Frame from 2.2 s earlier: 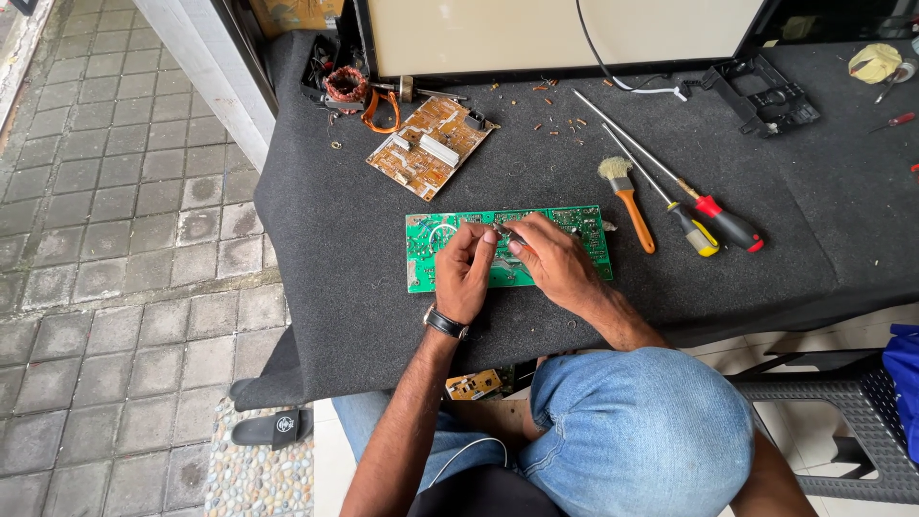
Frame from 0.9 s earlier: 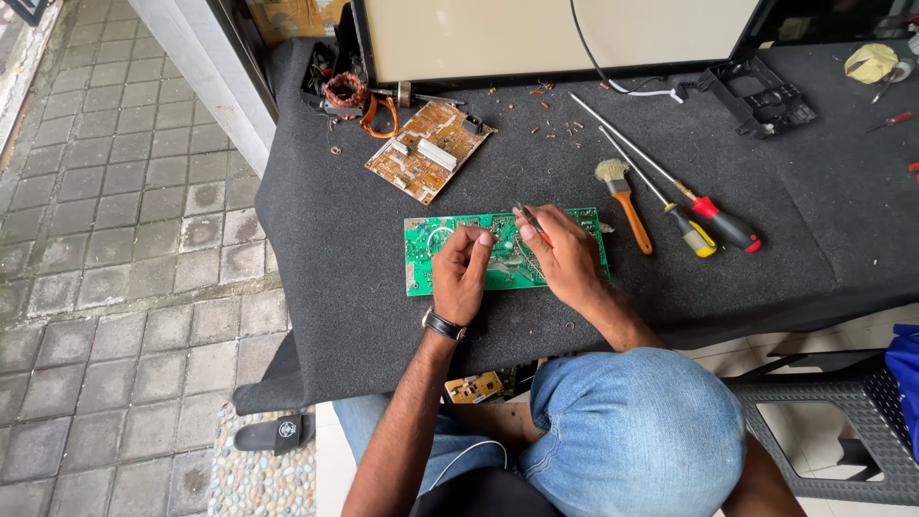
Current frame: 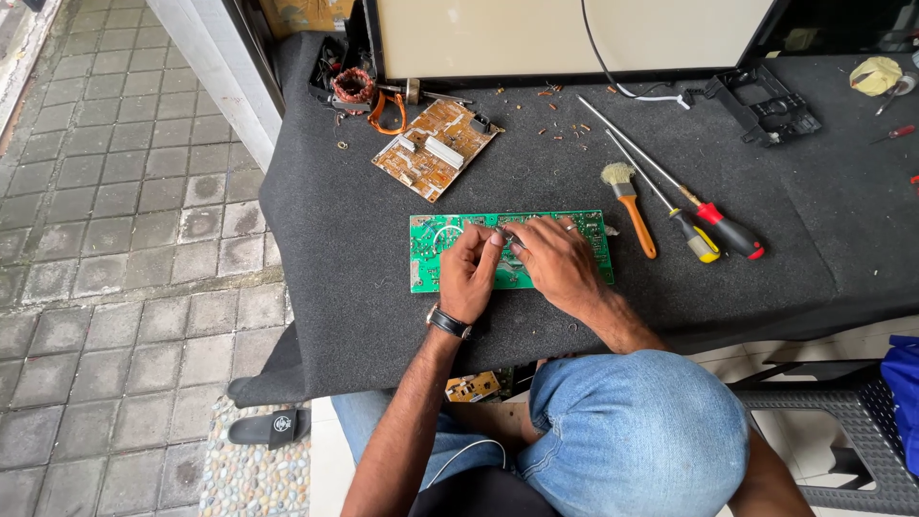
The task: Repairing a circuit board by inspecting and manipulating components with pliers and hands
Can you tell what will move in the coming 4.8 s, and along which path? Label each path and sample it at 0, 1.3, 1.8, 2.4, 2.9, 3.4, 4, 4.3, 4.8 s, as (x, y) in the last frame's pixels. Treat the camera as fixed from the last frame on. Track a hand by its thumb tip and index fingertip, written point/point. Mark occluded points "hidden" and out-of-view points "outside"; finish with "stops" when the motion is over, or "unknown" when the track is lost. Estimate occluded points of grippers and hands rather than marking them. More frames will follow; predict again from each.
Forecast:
orange-handled pliers: (514, 240) (619, 169) (662, 200) (653, 216) stops
left hand: (497, 234)/(502, 245) (499, 249)/(502, 263) (496, 246)/(505, 253) (471, 191)/(479, 197) (486, 236)/(486, 234) (500, 246)/(500, 242) (506, 245)/(503, 245) stops
right hand: (511, 245)/(505, 225) (613, 164)/(608, 163) (664, 199)/(661, 209) (654, 214)/(645, 199) (529, 235)/(517, 218) (503, 233)/(508, 232) (512, 234)/(516, 242) (523, 215)/(520, 206) (513, 237)/(527, 244)

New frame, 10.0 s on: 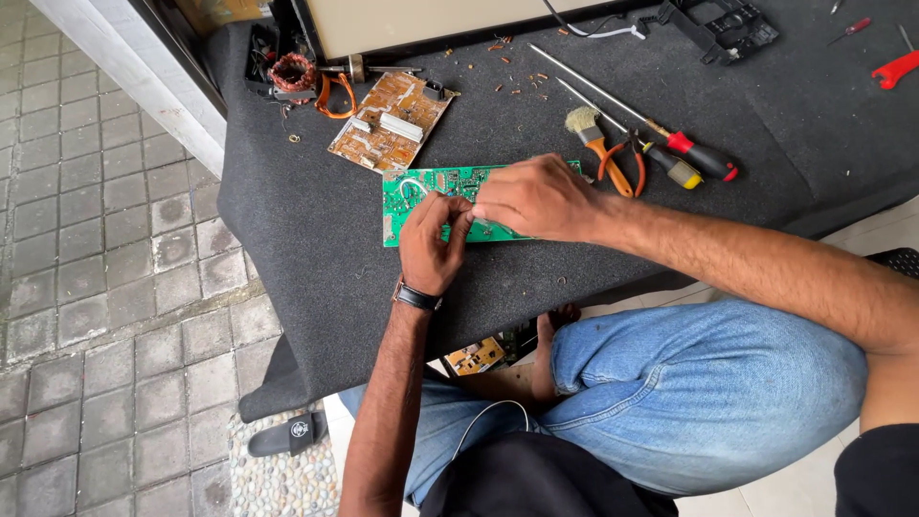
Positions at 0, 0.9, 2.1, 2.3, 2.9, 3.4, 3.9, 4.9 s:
left hand: (473, 209)/(469, 212) (481, 214)/(475, 217) (485, 216)/(481, 217) (482, 214)/(477, 215) (485, 215)/(478, 216) (484, 215)/(476, 218) (486, 215)/(479, 217) (491, 220)/(483, 225)
right hand: (476, 204)/(489, 210) (495, 204)/(501, 207) (493, 218)/(498, 230) (495, 213)/(501, 222) (499, 209)/(500, 217) (498, 209)/(498, 211) (497, 211)/(500, 212) (494, 209)/(495, 229)

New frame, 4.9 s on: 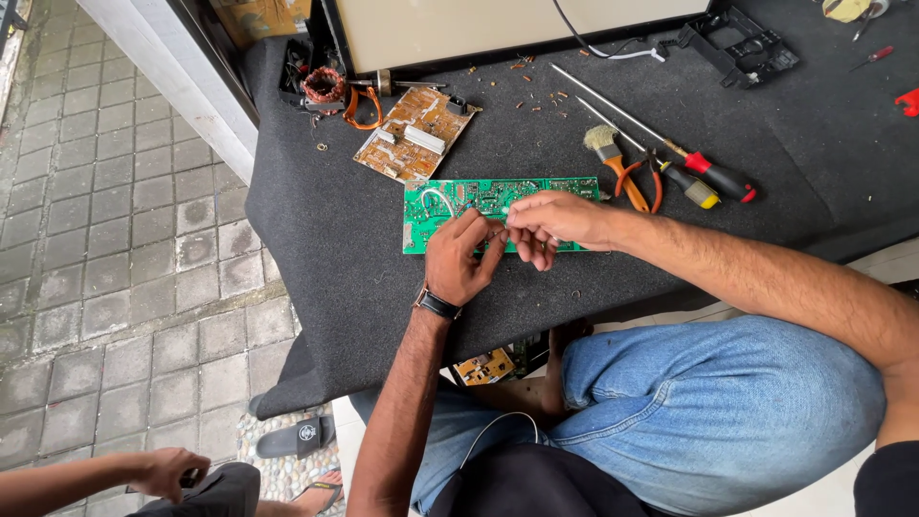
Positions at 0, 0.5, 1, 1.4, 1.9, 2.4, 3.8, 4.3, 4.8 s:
right hand: (510, 222)/(511, 241) (515, 238)/(516, 241) (508, 225)/(519, 235) (508, 206)/(527, 224) (513, 222)/(517, 228) (515, 227)/(519, 229) (521, 231)/(525, 236) (527, 221)/(519, 224) (518, 231)/(517, 243)

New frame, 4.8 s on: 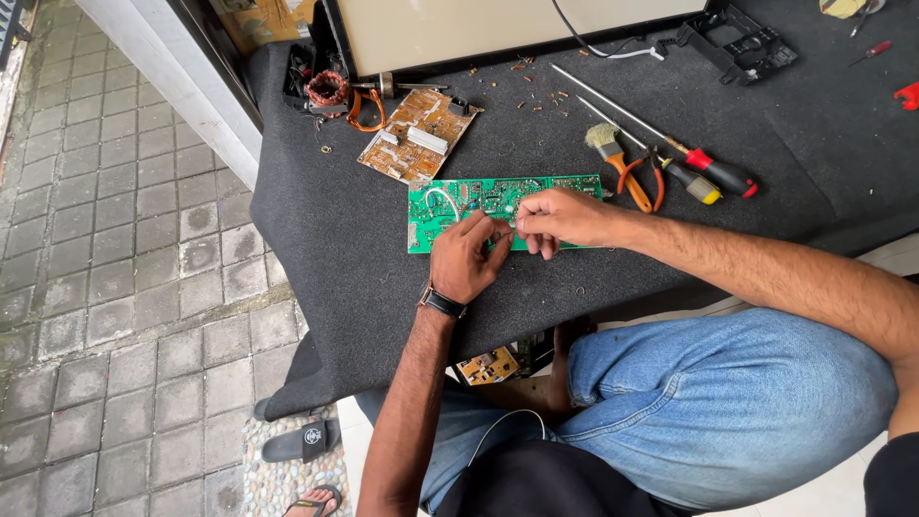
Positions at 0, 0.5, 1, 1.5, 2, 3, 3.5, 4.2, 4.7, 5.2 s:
right hand: (521, 228)/(521, 240) (521, 230)/(526, 236) (528, 243)/(529, 249) (520, 225)/(522, 243) (523, 234)/(523, 239) (519, 215)/(523, 238) (518, 233)/(521, 237) (524, 223)/(521, 233) (519, 206)/(518, 231) (518, 233)/(521, 243)

